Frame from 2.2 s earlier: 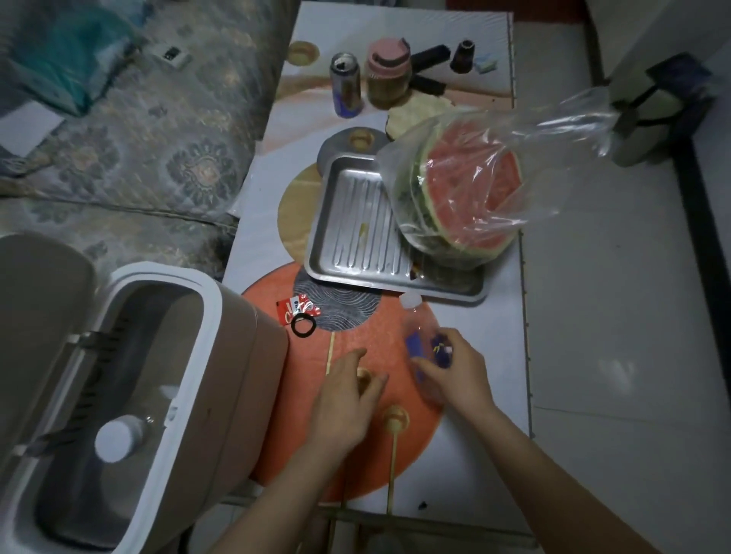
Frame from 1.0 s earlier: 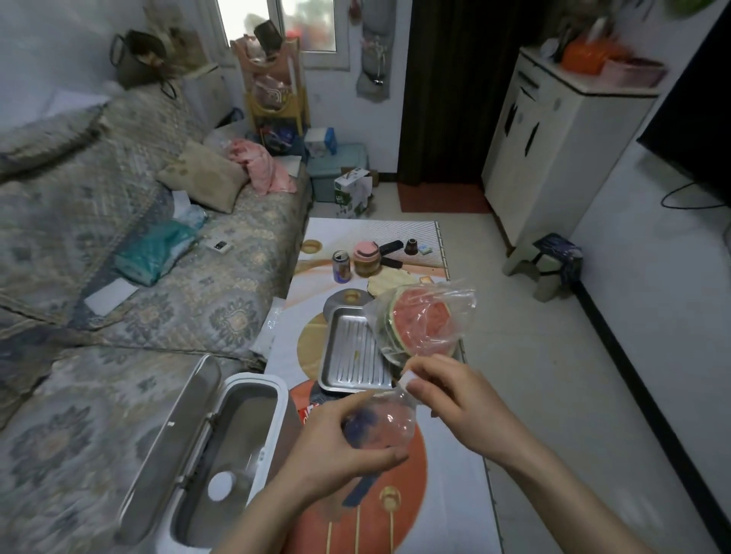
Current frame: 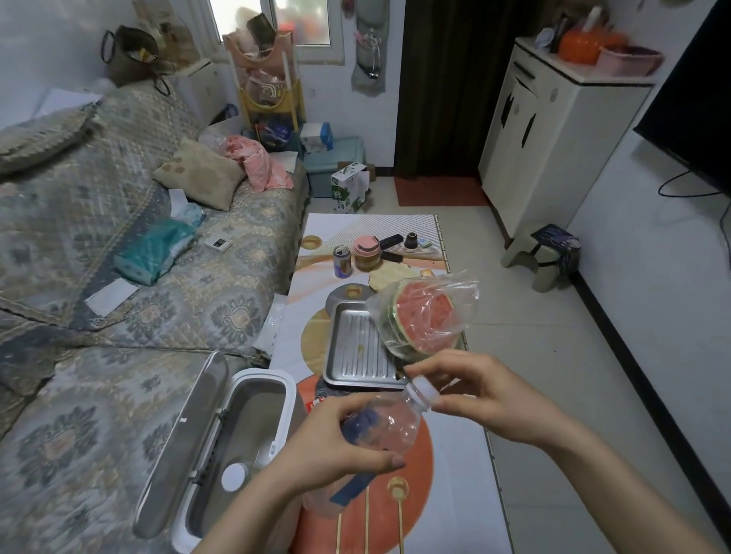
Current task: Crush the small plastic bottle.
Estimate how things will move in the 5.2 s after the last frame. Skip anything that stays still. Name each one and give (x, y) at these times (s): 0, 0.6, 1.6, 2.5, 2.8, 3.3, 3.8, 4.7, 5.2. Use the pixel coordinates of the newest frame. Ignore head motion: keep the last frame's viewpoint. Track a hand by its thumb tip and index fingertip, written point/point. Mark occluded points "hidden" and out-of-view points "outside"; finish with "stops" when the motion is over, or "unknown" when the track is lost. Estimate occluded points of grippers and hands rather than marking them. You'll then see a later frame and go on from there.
small clear plastic bottle with blue label: (368, 448) (364, 435) (387, 459) (386, 476) (384, 484) (382, 487) hidden hidden (378, 475)
small white bottle cap: (423, 391) (446, 393) (434, 461) stops
left hand: (405, 457)/(403, 397) (394, 432)/(388, 397) (388, 477)/(384, 449) (377, 450)/(371, 429) (375, 452)/(367, 436) (378, 451)/(371, 434) (378, 455)/(372, 443) (378, 458)/(371, 443) (375, 464)/(359, 430)
right hand: (422, 404)/(404, 369) (438, 402)/(432, 381) (388, 476)/(395, 444) (388, 444)/(393, 429) (387, 447)/(394, 436) (380, 459)/(394, 442) (381, 453)/(394, 438) (384, 463)/(395, 438) (386, 450)/(392, 433)

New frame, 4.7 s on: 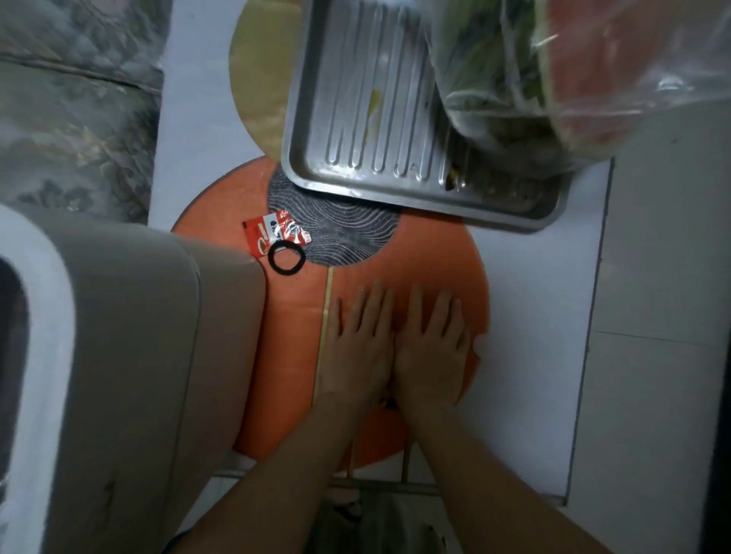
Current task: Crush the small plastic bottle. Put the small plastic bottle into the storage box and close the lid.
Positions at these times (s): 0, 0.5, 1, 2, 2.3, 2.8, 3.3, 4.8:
small clear plastic bottle with blue label: hidden (386, 371) (386, 368) (385, 437) outside hidden hidden hidden
small white bottle cap: (483, 345) (483, 345) (483, 345) (485, 353) outside hidden hidden hidden
left hand: (388, 338)/(378, 301) (382, 353)/(358, 293) (363, 382)/(309, 351) (406, 436)/(406, 394) outside unknown
right hand: (396, 335)/(423, 297) (407, 336)/(423, 303) (400, 372)/(409, 364) (480, 365)/(482, 334) outside/(701, 545) unknown

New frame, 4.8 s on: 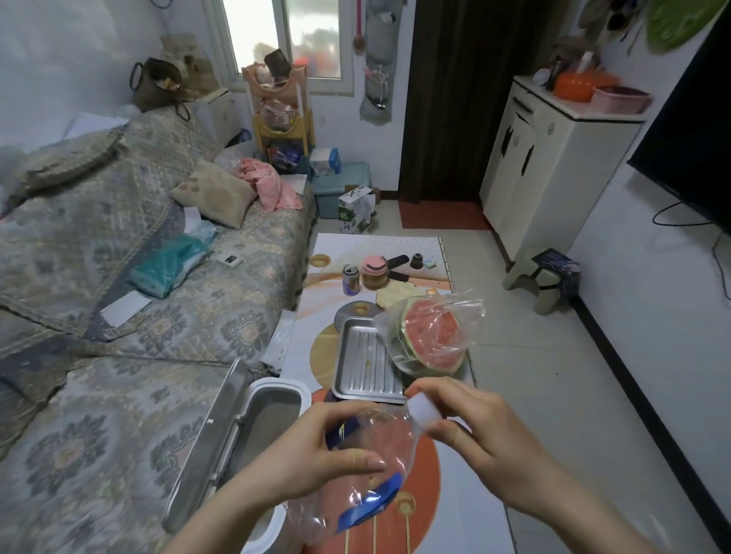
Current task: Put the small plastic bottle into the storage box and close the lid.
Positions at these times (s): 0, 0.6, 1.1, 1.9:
small clear plastic bottle with blue label: (358, 471) (275, 423) (258, 446) hidden
small white bottle cap: (423, 410) (306, 394) (249, 427) hidden
white hinged storage box lid: (206, 443) (206, 443) (212, 442) (258, 455)
left hand: (391, 462)/(405, 414) (228, 472)/(201, 428) (209, 505)/(174, 461) (284, 502)/(274, 458)
right hand: (419, 416)/(403, 393) (297, 399)/(299, 381) (285, 437)/(292, 411) (336, 509)/(332, 506)

